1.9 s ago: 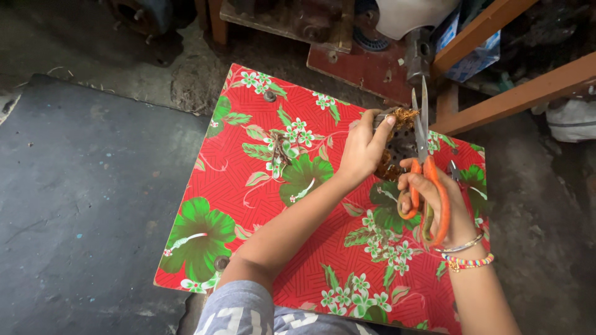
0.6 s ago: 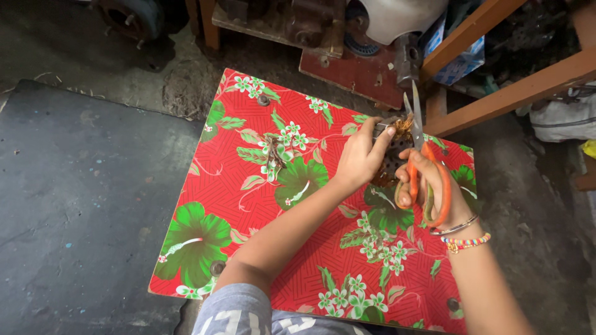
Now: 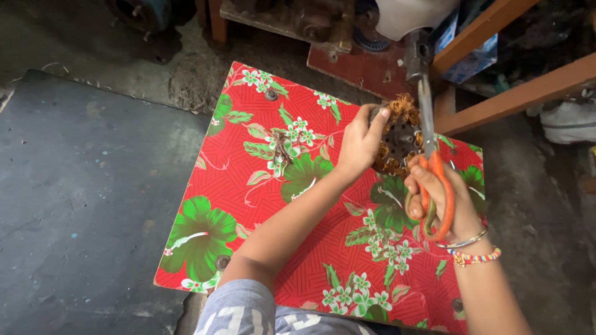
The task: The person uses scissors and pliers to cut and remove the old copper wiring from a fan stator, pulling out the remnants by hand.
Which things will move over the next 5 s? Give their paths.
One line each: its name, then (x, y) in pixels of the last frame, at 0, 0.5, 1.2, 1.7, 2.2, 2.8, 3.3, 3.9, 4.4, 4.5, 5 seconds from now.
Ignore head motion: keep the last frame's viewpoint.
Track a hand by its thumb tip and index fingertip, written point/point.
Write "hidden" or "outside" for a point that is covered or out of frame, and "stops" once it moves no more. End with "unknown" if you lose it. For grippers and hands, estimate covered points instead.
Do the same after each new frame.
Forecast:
fan stator with copper windings: (396, 139) (392, 133) (392, 129) (385, 127) (370, 134) (384, 136) (386, 143) (398, 136) stops
orange-handled scissors: (431, 158) (429, 225) (418, 250) stops
thin strand of copper wire: hidden hidden hidden hidden hidden (371, 94) (383, 94) (470, 176) (469, 144) stops
left hand: (384, 111)/(379, 111) (374, 105)/(374, 88) (379, 104)/(383, 90) (380, 107)/(369, 85) (366, 96)/(366, 90) (361, 85)/(357, 86) (374, 85)/(375, 85) (469, 172)/(465, 165) (458, 131)/(480, 139) (460, 132)/(481, 139) (452, 132)/(473, 138)
right hand: (417, 169)/(410, 167) (421, 258)/(438, 225) (402, 113)/(407, 88) (386, 100)/(385, 91) (372, 104)/(374, 98) (403, 110)/(400, 106) (398, 120)/(394, 114) (457, 205)/(456, 196) (436, 235)/(433, 223) (431, 239)/(427, 226) (455, 199)/(455, 186)

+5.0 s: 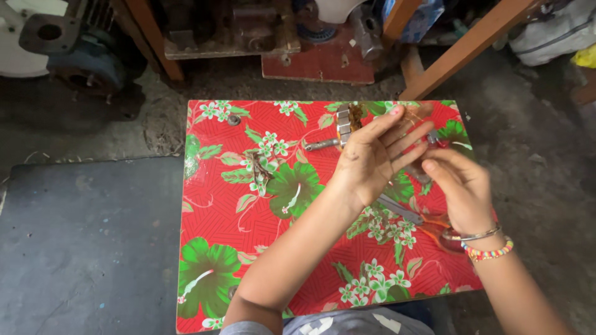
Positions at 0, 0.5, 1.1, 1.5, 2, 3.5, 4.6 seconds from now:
fan stator with copper windings: (348, 123) (348, 123) (348, 123) (348, 123) (348, 123) (347, 129) (337, 111)
orange-handled scissors: (421, 221) (421, 221) (421, 221) (421, 221) (421, 221) (454, 175) (413, 159)
thin strand of copper wire: (413, 112) (410, 114) (419, 123) (433, 145) hidden hidden hidden
left hand: (391, 109)/(416, 107) (391, 110)/(417, 109) (397, 116)/(419, 116) (420, 144)/(417, 138) (415, 151)/(409, 147) (344, 110)/(318, 74) (306, 99)/(295, 75)
right hand: (428, 166)/(425, 153) (425, 168)/(430, 150) (437, 161)/(437, 155) (471, 169)/(473, 166) (448, 196)/(447, 190) (463, 219)/(458, 180) (427, 199)/(398, 170)

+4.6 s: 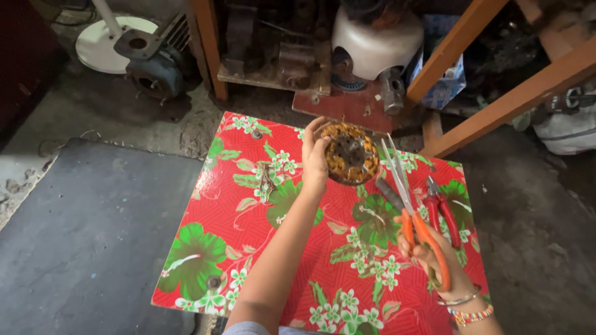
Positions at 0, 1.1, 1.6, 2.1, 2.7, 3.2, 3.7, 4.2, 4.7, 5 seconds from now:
fan stator with copper windings: (349, 154) (347, 169) (344, 170) (344, 174) (308, 149) (309, 144) (317, 137) (321, 139) stops
orange-handled scissors: (411, 212) (388, 208) (384, 218) (387, 220) (429, 202) (352, 172) (335, 151) (332, 158) (326, 160) (328, 170)
left hand: (326, 139)/(321, 118) (349, 156)/(342, 133) (342, 165)/(335, 139) (336, 160)/(337, 145) (274, 138)/(283, 124) (278, 139)/(290, 130) (305, 154)/(297, 123) (311, 157)/(303, 123) (311, 155)/(302, 121) (309, 160)/(305, 121)
right hand: (414, 250)/(396, 220) (408, 225)/(381, 223) (391, 249)/(380, 217) (398, 257)/(375, 220) (461, 240)/(419, 210) (382, 196)/(348, 187) (357, 161)/(363, 180) (354, 182)/(349, 178) (347, 179)/(342, 185) (344, 200)/(346, 187)

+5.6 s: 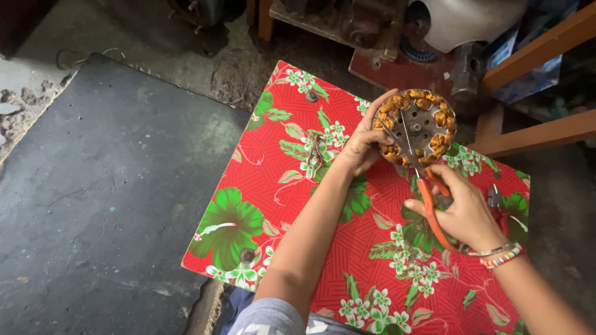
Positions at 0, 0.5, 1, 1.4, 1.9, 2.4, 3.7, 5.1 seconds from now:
fan stator with copper windings: (414, 128) (417, 132) (418, 139) (423, 135) (419, 144) (423, 151) (421, 150) (416, 150)
orange-handled scissors: (420, 173) (427, 180) (419, 183) (421, 180) (418, 199) (425, 195) (420, 196) (413, 198)
left hand: (387, 145)/(395, 92) (393, 153)/(401, 92) (392, 158)/(403, 100) (393, 156)/(402, 97) (390, 157)/(407, 104) (392, 158)/(412, 105) (390, 160)/(412, 112) (384, 155)/(407, 112)
right hand: (407, 206)/(426, 171) (416, 210)/(412, 190) (400, 214)/(419, 184) (409, 210)/(432, 186) (400, 226)/(401, 207) (406, 222)/(414, 195) (401, 225)/(431, 196) (395, 218)/(421, 199)

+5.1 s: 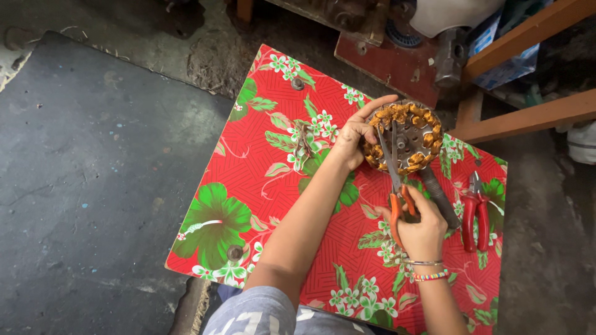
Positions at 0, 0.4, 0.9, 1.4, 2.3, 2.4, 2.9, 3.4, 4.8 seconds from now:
fan stator with copper windings: (402, 138) (402, 138) (402, 138) (400, 135) (400, 135) (400, 135) (394, 135) (396, 141) (410, 153)
orange-handled scissors: (398, 186) (394, 185) (392, 185) (388, 185) (383, 184) (385, 184) (431, 229) (416, 223) (416, 223)
red-handled cutting pliers: (475, 206) (475, 206) (475, 206) (475, 206) (475, 206) (475, 206) (475, 206) (483, 203) (422, 179)
left hand: (370, 144)/(394, 98) (371, 143)/(394, 97) (372, 143)/(395, 98) (371, 140)/(390, 96) (369, 140)/(388, 97) (370, 140)/(389, 97) (364, 140)/(381, 95) (366, 141)/(390, 100) (385, 155)/(416, 121)
right hand: (380, 207)/(406, 188) (379, 210)/(406, 187) (379, 209)/(407, 189) (374, 208)/(402, 188) (370, 207)/(401, 186) (371, 206)/(401, 186) (438, 263)/(442, 234) (472, 223)/(486, 220) (423, 218)/(412, 197)

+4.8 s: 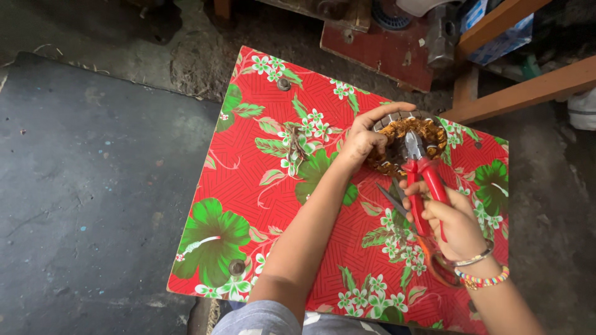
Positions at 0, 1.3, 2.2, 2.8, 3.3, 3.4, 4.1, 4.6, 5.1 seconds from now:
red-handled cutting pliers: (421, 172) (430, 194) (424, 179) (426, 170) (423, 172) (425, 170) (422, 176) (419, 178) (424, 186)
left hand: (380, 147)/(410, 108) (408, 122)/(405, 112) (411, 124)/(407, 115) (412, 125)/(409, 114) (414, 126)/(410, 112) (413, 126)/(410, 111) (407, 128)/(405, 114) (404, 128)/(400, 118) (407, 135)/(404, 123)
right hand: (424, 208)/(411, 188) (421, 232)/(414, 199) (427, 211)/(409, 189) (433, 202)/(415, 185) (415, 196)/(411, 180) (415, 195)/(411, 180) (412, 206)/(408, 200) (406, 208)/(407, 196) (416, 218)/(406, 204)

